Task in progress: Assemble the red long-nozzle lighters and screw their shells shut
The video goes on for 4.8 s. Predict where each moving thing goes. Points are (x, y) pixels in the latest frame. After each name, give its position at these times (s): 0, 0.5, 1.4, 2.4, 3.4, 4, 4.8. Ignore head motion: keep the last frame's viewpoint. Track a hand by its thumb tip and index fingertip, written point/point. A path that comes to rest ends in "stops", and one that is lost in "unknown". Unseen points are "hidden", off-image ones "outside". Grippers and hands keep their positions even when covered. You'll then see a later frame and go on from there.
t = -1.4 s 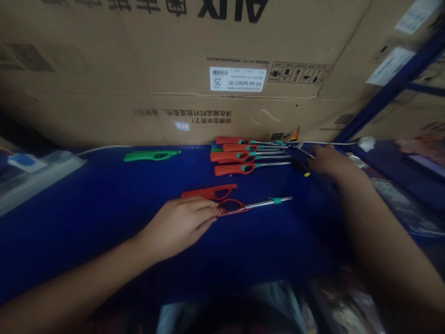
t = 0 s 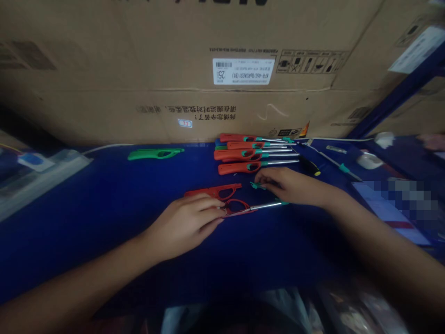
small green plastic trigger: (257, 186) (258, 190) (255, 194) (259, 179) (250, 185) (234, 209) (233, 210)
right hand: (263, 185)/(256, 186) (268, 187)/(268, 187) (255, 191)/(254, 192) (262, 173)/(260, 172) (256, 189)/(257, 190) (245, 210)/(242, 213) (246, 211)/(245, 215)

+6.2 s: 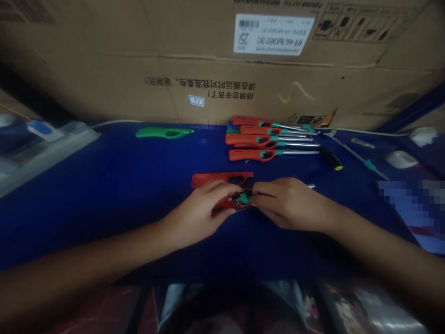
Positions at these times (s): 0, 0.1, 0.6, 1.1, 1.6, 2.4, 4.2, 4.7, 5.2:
red lighter body with long metal nozzle: (243, 202) (243, 203) (244, 204) (244, 205) (241, 200) (248, 201) (256, 202) (257, 203) (246, 202)
small clear gas tank: (362, 143) (362, 143) (362, 143) (362, 143) (362, 143) (362, 143) hidden hidden (313, 138)
left hand: (234, 207)/(244, 193) (234, 207)/(246, 193) (235, 209)/(247, 192) (235, 210)/(248, 201) (226, 211)/(241, 208) (226, 209)/(248, 202) (229, 210)/(246, 208) (231, 211)/(247, 209) (235, 198)/(241, 182)
right hand: (257, 203)/(254, 205) (258, 203)/(254, 205) (261, 204)/(255, 206) (263, 204)/(255, 208) (254, 211)/(243, 206) (262, 203)/(258, 204) unknown

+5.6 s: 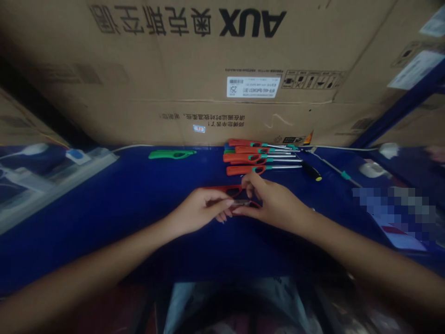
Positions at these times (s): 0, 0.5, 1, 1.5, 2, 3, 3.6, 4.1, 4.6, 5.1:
small clear gas tank: (240, 202) (233, 190) (232, 198) stops
left hand: (234, 203)/(234, 211) (229, 195)/(230, 194) (229, 201)/(230, 209) (229, 200)/(229, 205) (229, 200)/(230, 204) (228, 201)/(231, 207) (230, 201)/(233, 208) (230, 200)/(234, 204) (231, 201)/(235, 203) (231, 201)/(235, 207)
right hand: (238, 213)/(242, 192) (245, 212)/(248, 215) (242, 206)/(244, 208) (242, 207)/(244, 211) (243, 208)/(244, 211) (243, 204)/(246, 210) (242, 202)/(246, 209) (241, 201)/(247, 208) (241, 195)/(244, 202) (241, 195)/(245, 202)

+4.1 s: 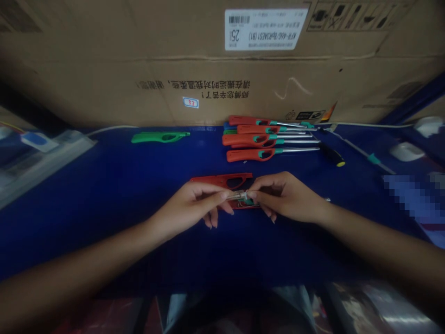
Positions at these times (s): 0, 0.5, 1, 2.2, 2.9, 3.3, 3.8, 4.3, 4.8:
small clear gas tank: (235, 196) (236, 193) (236, 194) (236, 192) (236, 193) (235, 194) (236, 194) (236, 195) (227, 200)
left hand: (231, 194)/(236, 198) (232, 195)/(236, 196) (232, 195)/(237, 202) (233, 192)/(237, 195) (231, 192)/(237, 201) (230, 193)/(234, 197) (230, 194)/(237, 195) (234, 195)/(240, 196) (223, 200)/(227, 200)
right hand: (245, 196)/(252, 204) (246, 188)/(248, 196) (245, 189)/(249, 195) (247, 184)/(250, 195) (247, 188)/(249, 196) (245, 190)/(247, 198) (245, 192)/(246, 193) (243, 195)/(248, 196) (247, 183)/(248, 191)

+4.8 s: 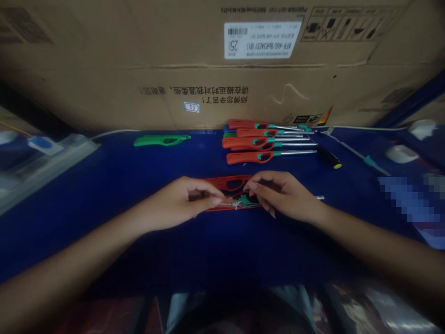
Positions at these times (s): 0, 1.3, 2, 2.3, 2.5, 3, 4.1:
red lighter body with long metal nozzle: (249, 203) (239, 205) (238, 205) (239, 205) (239, 205) (242, 205) (247, 201)
left hand: (223, 201)/(227, 201) (225, 209)/(227, 205) (222, 207)/(221, 209) (222, 207)/(220, 208) (222, 207)/(220, 209) (221, 207)/(227, 209) (229, 219)/(244, 206)
right hand: (247, 185)/(247, 192) (251, 218)/(233, 204) (246, 222)/(233, 203) (243, 221)/(231, 202) (246, 218)/(234, 201) (252, 212)/(234, 196) (259, 201)/(255, 204)

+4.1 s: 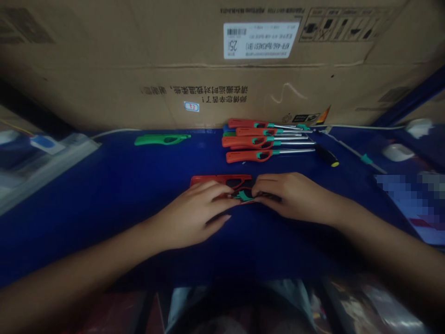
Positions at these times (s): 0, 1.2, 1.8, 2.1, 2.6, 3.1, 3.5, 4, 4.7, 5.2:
red lighter body with long metal nozzle: (246, 199) (246, 201) (245, 200) (244, 201) (243, 194) (245, 185) (246, 188) (244, 204) (241, 198) (242, 190)
red lighter shell half: (221, 181) (233, 185) (231, 198) (232, 198) (233, 191) (234, 183) (234, 186) (231, 201) (233, 196) (232, 190)
left hand: (228, 216)/(243, 204) (220, 191)/(226, 181) (218, 208)/(220, 203) (217, 209)/(219, 201) (219, 199)/(218, 192) (217, 191)/(215, 189) (223, 197)/(223, 189) (241, 211)/(239, 212) (232, 207)/(239, 199) (226, 203)/(232, 190)
right hand: (258, 198)/(254, 201) (250, 194)/(243, 174) (247, 205)/(240, 190) (247, 205)/(240, 190) (249, 196)/(244, 190) (255, 186)/(256, 180) (257, 186)/(256, 184) (251, 207)/(237, 197) (247, 204)/(240, 191) (256, 192)/(251, 184)

